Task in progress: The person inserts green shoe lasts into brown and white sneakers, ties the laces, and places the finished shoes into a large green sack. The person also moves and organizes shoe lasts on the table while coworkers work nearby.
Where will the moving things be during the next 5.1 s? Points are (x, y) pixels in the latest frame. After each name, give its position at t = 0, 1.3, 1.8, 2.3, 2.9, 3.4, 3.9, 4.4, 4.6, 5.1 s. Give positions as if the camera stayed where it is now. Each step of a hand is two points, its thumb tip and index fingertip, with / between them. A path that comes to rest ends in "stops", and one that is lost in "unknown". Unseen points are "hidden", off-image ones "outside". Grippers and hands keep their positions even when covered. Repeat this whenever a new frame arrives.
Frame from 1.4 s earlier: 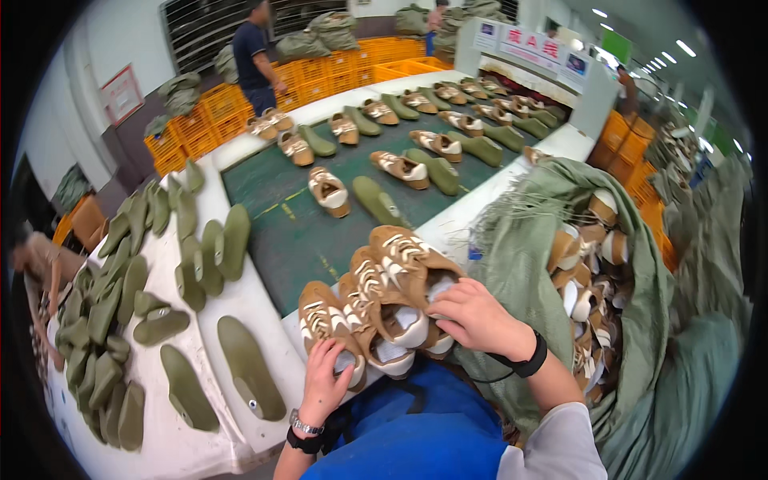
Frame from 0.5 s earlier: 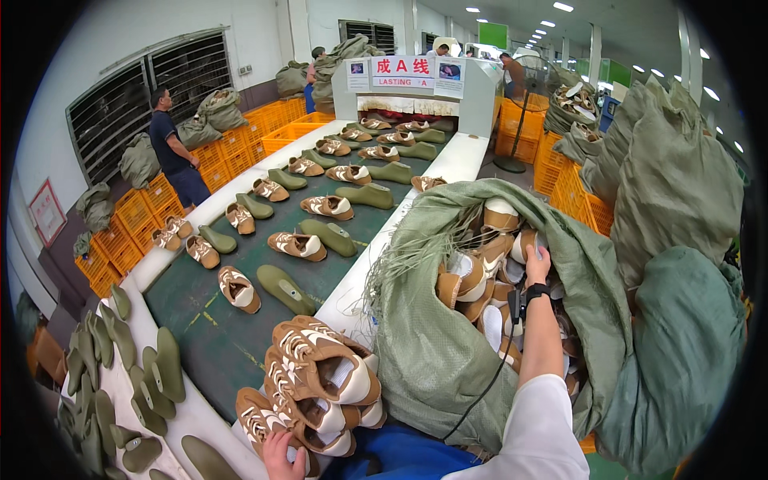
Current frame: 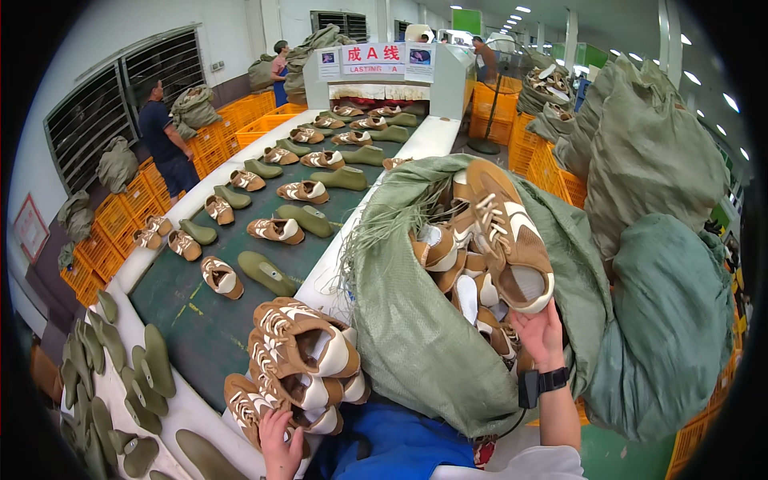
brown and white sneaker: (509, 238) (204, 411) (221, 410) (221, 412) (216, 404) (202, 437) (155, 406) (98, 354) stops
left hand: (298, 430)/(290, 415) (243, 433)/(215, 418) (231, 432)/(215, 419) (252, 437)/(248, 423) (284, 455)/(230, 436) (259, 467)/(228, 466) (175, 435)/(146, 417) (205, 452)/(185, 439) (223, 471)/(208, 465) (162, 395)/(147, 383)
right hand: (549, 297)/(528, 288) (256, 407)/(233, 398) (270, 424)/(251, 433) (268, 407)/(254, 397) (254, 400)/(243, 380) (292, 447)/(277, 441) (307, 450)/(294, 446) (307, 448)/(296, 447) (305, 446)/(293, 444) (407, 294)/(405, 273)

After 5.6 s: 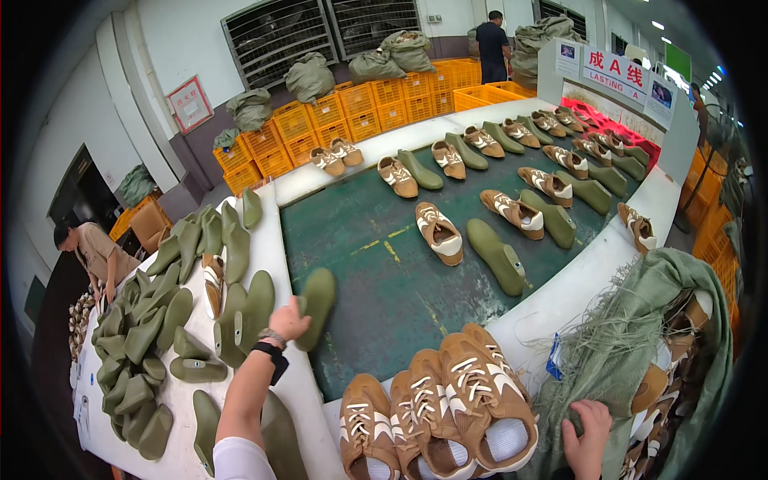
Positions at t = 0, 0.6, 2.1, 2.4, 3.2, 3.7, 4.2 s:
brown and white sneaker: (486, 402) (486, 402) (380, 462) (380, 474) outside outside outside
green shoe last: (314, 307) (389, 294) (424, 265) stops
left hand: (310, 319)/(293, 304) (405, 306)/(390, 282) (381, 463)/(371, 455) outside/(381, 478) outside/(393, 479) outside outside
right hand: (568, 423)/(576, 405) (561, 430)/(569, 412) outside (410, 477)/(404, 469) outside outside/(412, 478) outside

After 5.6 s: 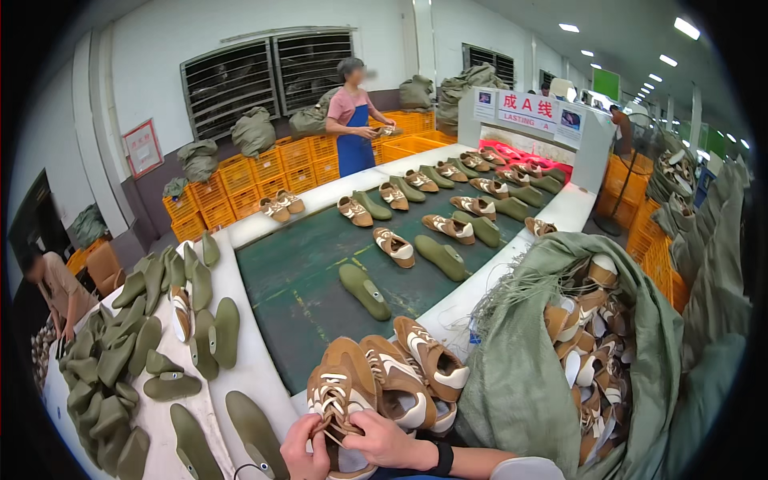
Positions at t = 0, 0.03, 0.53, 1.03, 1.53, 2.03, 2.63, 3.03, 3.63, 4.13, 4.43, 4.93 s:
brown and white sneaker: (343, 403) (345, 404) (339, 415) (337, 417) (337, 416) (336, 418) (341, 403) (290, 387) (325, 307) (337, 261) stops
left hand: (319, 432)/(318, 419) (317, 431)/(316, 419) (331, 440)/(326, 428) (331, 443)/(327, 430) (332, 443)/(327, 430) (331, 444)/(326, 432) (364, 479)/(338, 445) (317, 459)/(289, 443) (328, 311)/(315, 300) (321, 318)/(317, 304) (257, 422)/(246, 397) (272, 457)/(245, 437)
right hand: (356, 440)/(348, 441) (355, 440)/(348, 440) (354, 443)/(344, 439) (350, 445)/(343, 440) (349, 444)/(342, 441) (350, 446)/(343, 442) (359, 415)/(350, 410) (451, 381)/(451, 356) (505, 379)/(511, 363) (505, 375)/(509, 361) (500, 378)/(504, 364) (499, 370)/(502, 359)

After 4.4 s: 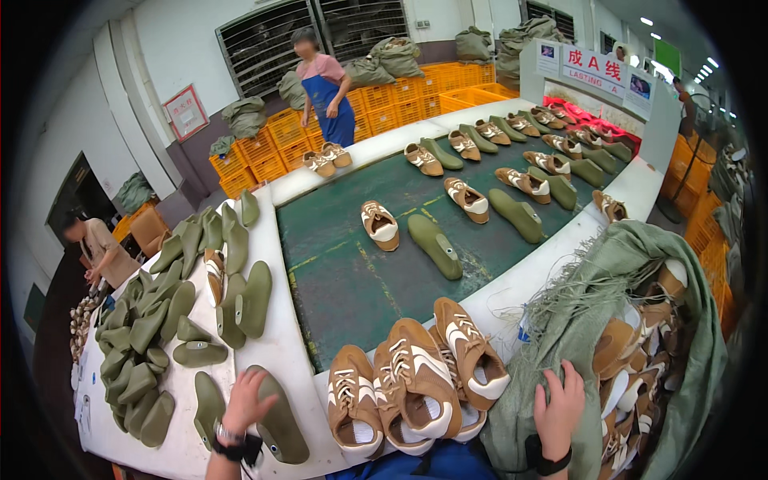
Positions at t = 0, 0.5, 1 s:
green shoe last: (277, 415) (269, 415) (303, 312)
left hand: (274, 400)/(265, 374) (286, 435)/(263, 411) (309, 314)/(302, 297)

